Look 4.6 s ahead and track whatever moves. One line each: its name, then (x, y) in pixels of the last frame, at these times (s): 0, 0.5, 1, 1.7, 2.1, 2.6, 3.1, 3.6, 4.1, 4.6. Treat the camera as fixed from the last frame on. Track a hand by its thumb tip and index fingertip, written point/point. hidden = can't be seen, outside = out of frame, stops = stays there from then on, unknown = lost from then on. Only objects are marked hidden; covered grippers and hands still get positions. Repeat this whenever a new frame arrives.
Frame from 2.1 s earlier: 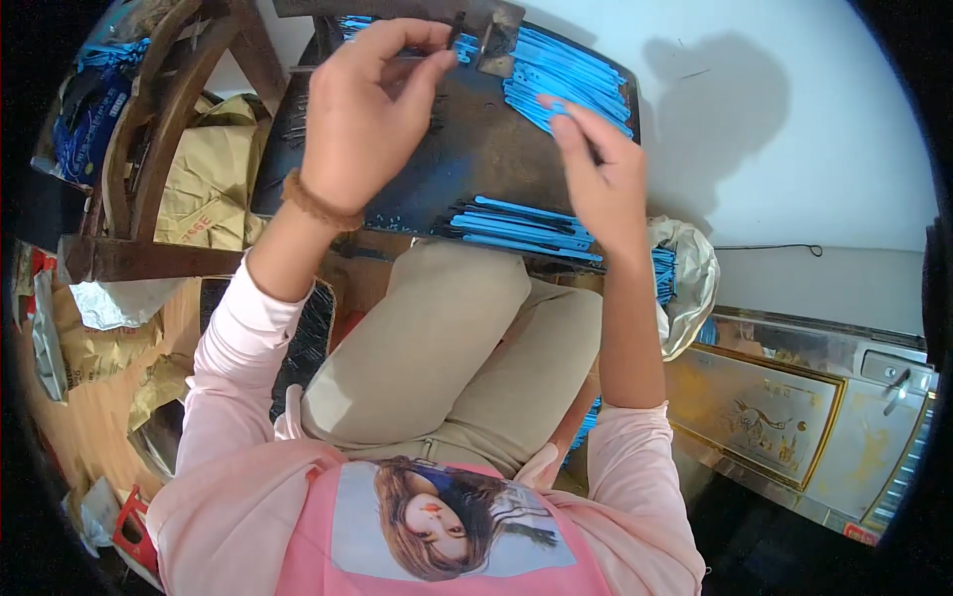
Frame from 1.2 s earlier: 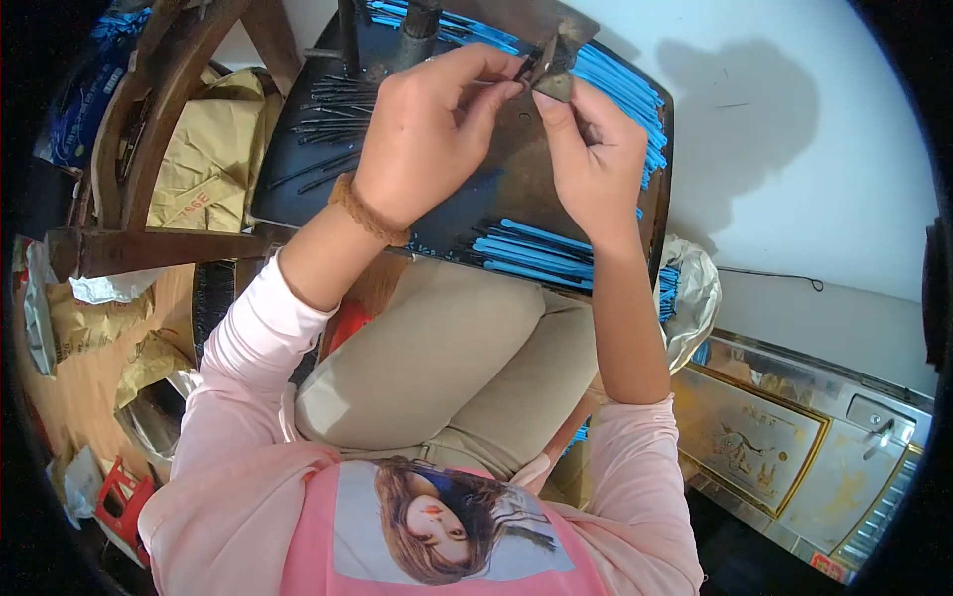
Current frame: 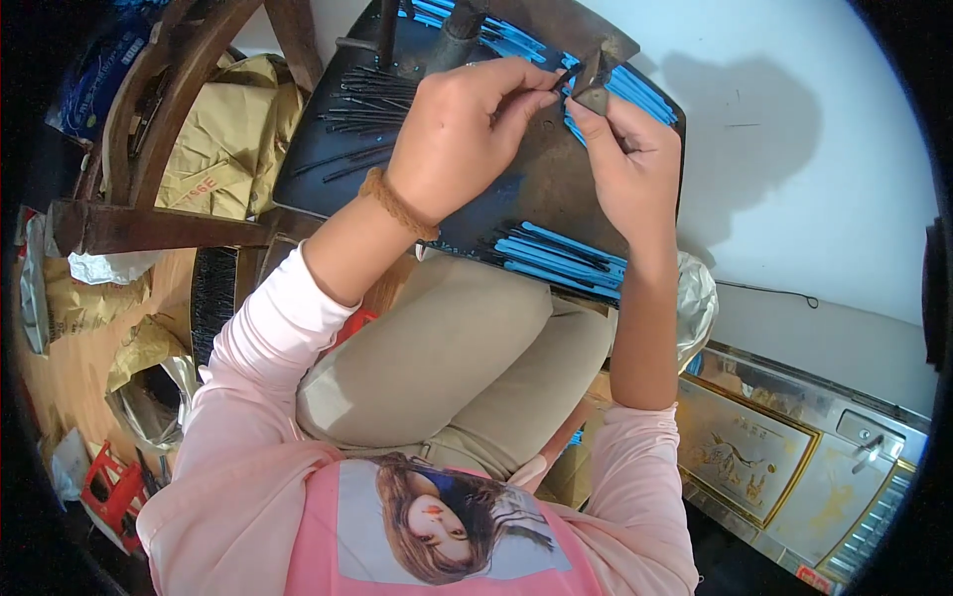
thin black plastic stick: (566, 77) (566, 75) (560, 86) (550, 119) (560, 152) (566, 200) (559, 208) (551, 217) stops
blue plastic stick: (576, 131) (574, 128) (584, 134) (597, 143) (579, 161) (564, 204) (568, 219) (572, 235) stops
left hand: (540, 96)/(541, 81) (544, 95)/(541, 79) (536, 95)/(536, 85) (542, 113)/(536, 95) (527, 158)/(510, 142) (476, 177)/(465, 185) (477, 275)/(498, 242) (471, 324)/(477, 323) (482, 355)/(465, 346) (478, 362)/(464, 354)
right hand: (573, 104)/(566, 98) (571, 107)/(564, 102) (566, 106)/(558, 101) (556, 109)/(556, 103) (541, 151)/(547, 132) (550, 198)/(552, 178) (515, 259)/(526, 218) (465, 315)/(489, 309) (468, 333)/(487, 328) (465, 336)/(486, 341)

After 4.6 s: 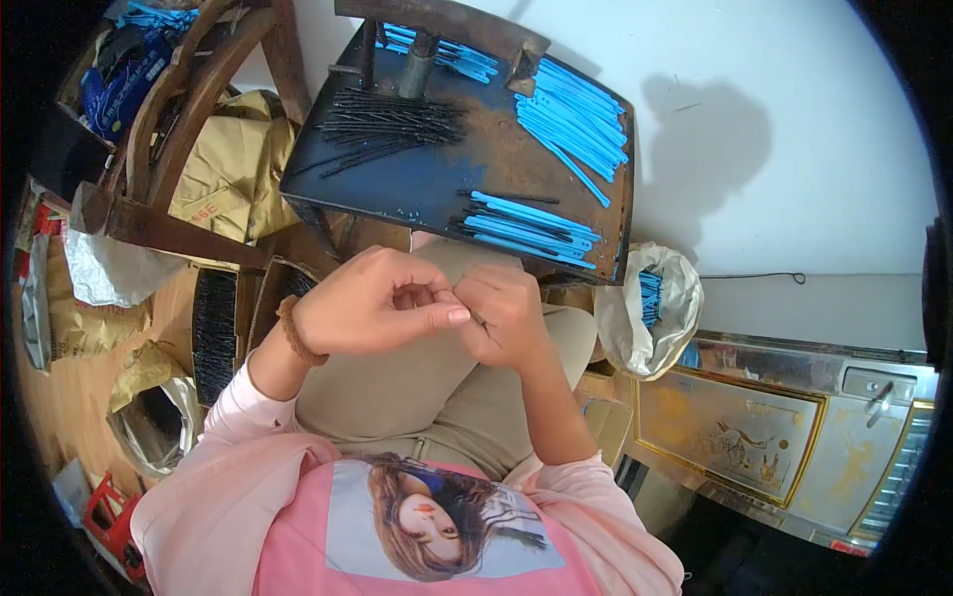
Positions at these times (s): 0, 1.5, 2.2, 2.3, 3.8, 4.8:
left hand: (455, 318)/(444, 318) (463, 305)/(454, 316) (462, 310)/(461, 308) (461, 310)/(461, 308) (446, 303)/(444, 310) (442, 330)/(445, 309)
right hand: (445, 306)/(465, 311) (446, 299)/(465, 309) (455, 283)/(469, 304) (455, 283)/(469, 304) (432, 290)/(455, 300) outside

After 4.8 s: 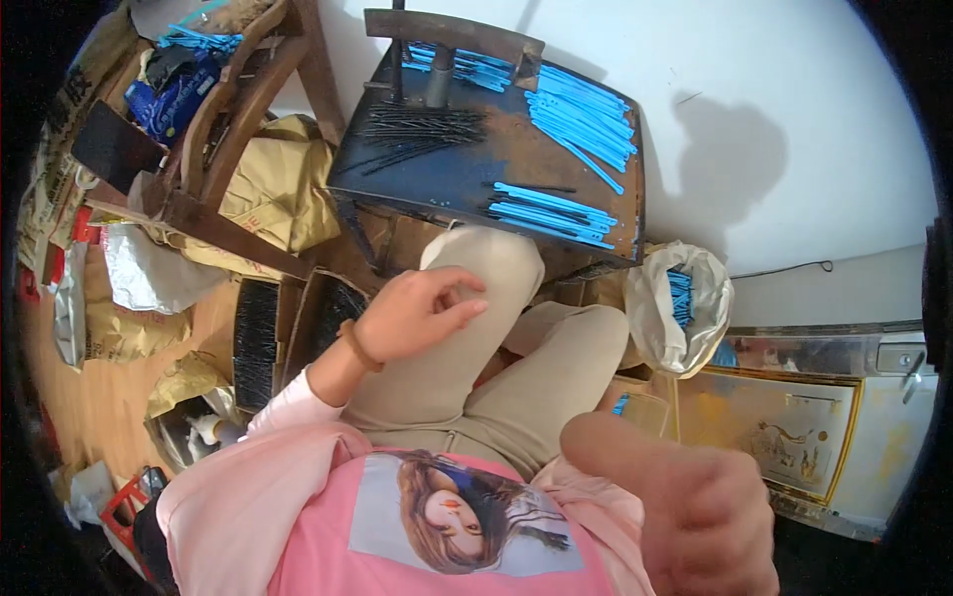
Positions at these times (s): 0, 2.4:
left hand: (474, 310)/(477, 292) (422, 299)/(426, 290)

